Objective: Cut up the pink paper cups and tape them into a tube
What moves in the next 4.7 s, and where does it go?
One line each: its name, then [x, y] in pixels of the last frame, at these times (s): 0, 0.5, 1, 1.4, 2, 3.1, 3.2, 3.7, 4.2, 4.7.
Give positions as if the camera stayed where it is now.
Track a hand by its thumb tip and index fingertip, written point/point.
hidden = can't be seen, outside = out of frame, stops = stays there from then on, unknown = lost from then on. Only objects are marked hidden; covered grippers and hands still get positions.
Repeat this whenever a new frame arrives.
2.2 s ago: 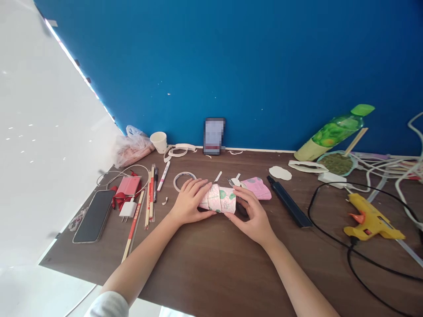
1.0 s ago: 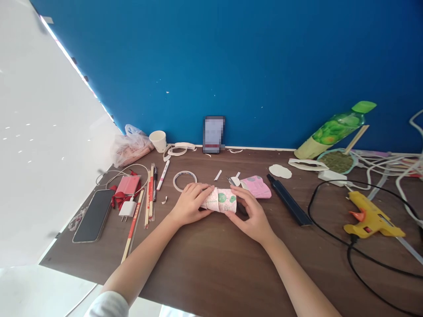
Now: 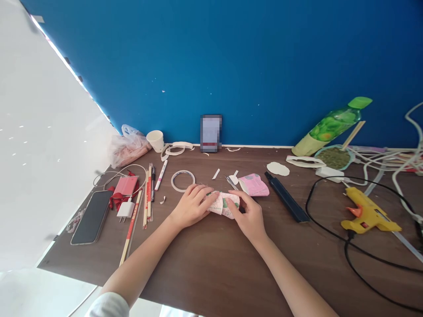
left hand: [208, 204]/[219, 194] [211, 211]/[213, 185] [210, 213]/[211, 179] [208, 215]/[206, 179] [213, 212]/[212, 193] [212, 214]/[208, 202] [212, 214]/[208, 200] [213, 215]/[211, 196] [214, 215]/[210, 191] [207, 203]/[217, 197]
right hand: [228, 199]/[228, 193] [227, 206]/[232, 184] [225, 206]/[228, 185] [227, 205]/[230, 184] [223, 211]/[230, 203] [225, 211]/[222, 214] [225, 211]/[222, 214] [219, 213]/[219, 214] [220, 212]/[219, 212] [231, 201]/[227, 189]

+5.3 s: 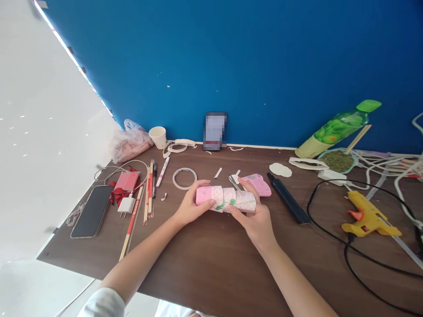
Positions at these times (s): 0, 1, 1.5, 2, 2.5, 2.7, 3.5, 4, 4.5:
tube of joined pink paper cups: [225, 199] [221, 189] [220, 190] [220, 200] [213, 189] [208, 183] [200, 181] [185, 164] [195, 172]
flattened pink paper cup piece: [258, 184] [258, 184] [258, 184] [258, 184] [258, 184] [257, 185] [247, 184] [239, 189] [236, 190]
left hand: [214, 200]/[209, 181] [207, 192]/[201, 178] [211, 206]/[203, 177] [208, 211]/[206, 187] [204, 201]/[199, 178] [199, 195]/[195, 174] [190, 188]/[188, 168] [181, 174]/[170, 160] [187, 180]/[180, 163]

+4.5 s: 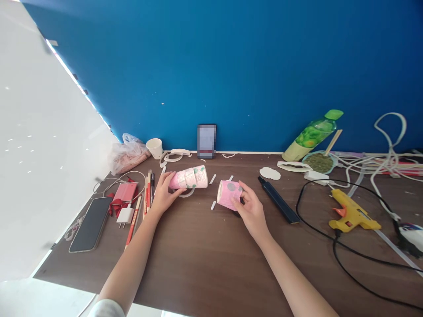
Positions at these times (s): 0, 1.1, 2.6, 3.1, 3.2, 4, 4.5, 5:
tube of joined pink paper cups: [189, 179] [169, 171] stops
flattened pink paper cup piece: [229, 195] [227, 196] [217, 205] [214, 204] [213, 204] [213, 204] [213, 204] [218, 207]
thin white tape roll: [184, 189] [183, 186] [203, 195] [209, 201] [209, 201] [208, 198] [208, 198] [205, 194]
left hand: [183, 188]/[176, 172] [188, 196]/[187, 191] [209, 210]/[211, 206] [214, 218]/[220, 212] [215, 218]/[219, 212] [212, 217]/[221, 198] [211, 216]/[221, 200] [210, 213]/[217, 194]
right hand: [233, 197]/[239, 182] [229, 200]/[236, 187] [225, 208]/[221, 197] [222, 210]/[216, 206] [222, 212]/[217, 211] [224, 210]/[219, 209] [224, 210]/[219, 211] [220, 214]/[217, 213]

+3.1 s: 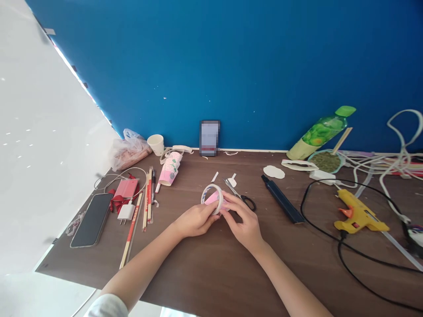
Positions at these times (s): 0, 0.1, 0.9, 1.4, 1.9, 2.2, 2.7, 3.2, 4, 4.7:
thin white tape roll: [212, 200] [212, 200] [212, 197] [211, 197] [208, 192] [209, 193] [211, 192] [213, 196] [194, 185] [194, 185]
left hand: [217, 217]/[222, 210] [217, 217]/[221, 210] [214, 216]/[225, 196] [214, 215]/[224, 198] [212, 211]/[220, 192] [211, 210]/[221, 193] [209, 213]/[222, 195] [211, 213]/[224, 196] [212, 201]/[207, 183] [218, 210]/[219, 194]
right hand: [225, 209]/[219, 205] [225, 210]/[219, 209] [227, 209]/[221, 207] [227, 208]/[222, 210] [222, 213]/[220, 212] [224, 210]/[217, 209] [224, 212]/[217, 210] [225, 210]/[216, 212] [222, 205]/[250, 187] [229, 204]/[224, 195]

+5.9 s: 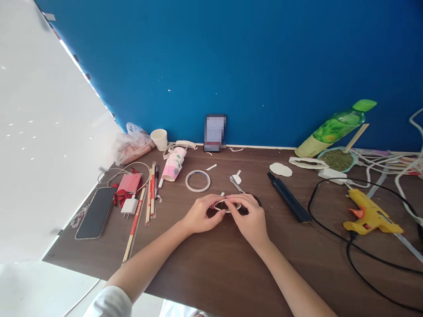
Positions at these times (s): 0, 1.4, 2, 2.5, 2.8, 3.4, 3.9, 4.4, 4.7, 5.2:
left hand: [224, 211]/[228, 200] [219, 206]/[223, 214] [221, 203]/[223, 212] [220, 201]/[222, 210] [218, 203]/[218, 212] stops

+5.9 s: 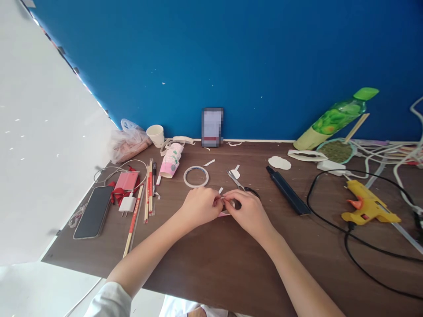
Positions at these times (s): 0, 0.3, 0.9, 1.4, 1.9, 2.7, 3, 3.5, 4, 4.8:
right hand: [230, 200]/[225, 204] [230, 202]/[227, 205] [225, 200]/[221, 204] [227, 200]/[224, 204] [227, 202]/[223, 207] [227, 202]/[225, 209] [227, 203]/[226, 209] [227, 202]/[224, 210] [229, 201]/[229, 206] [236, 188]/[237, 186]

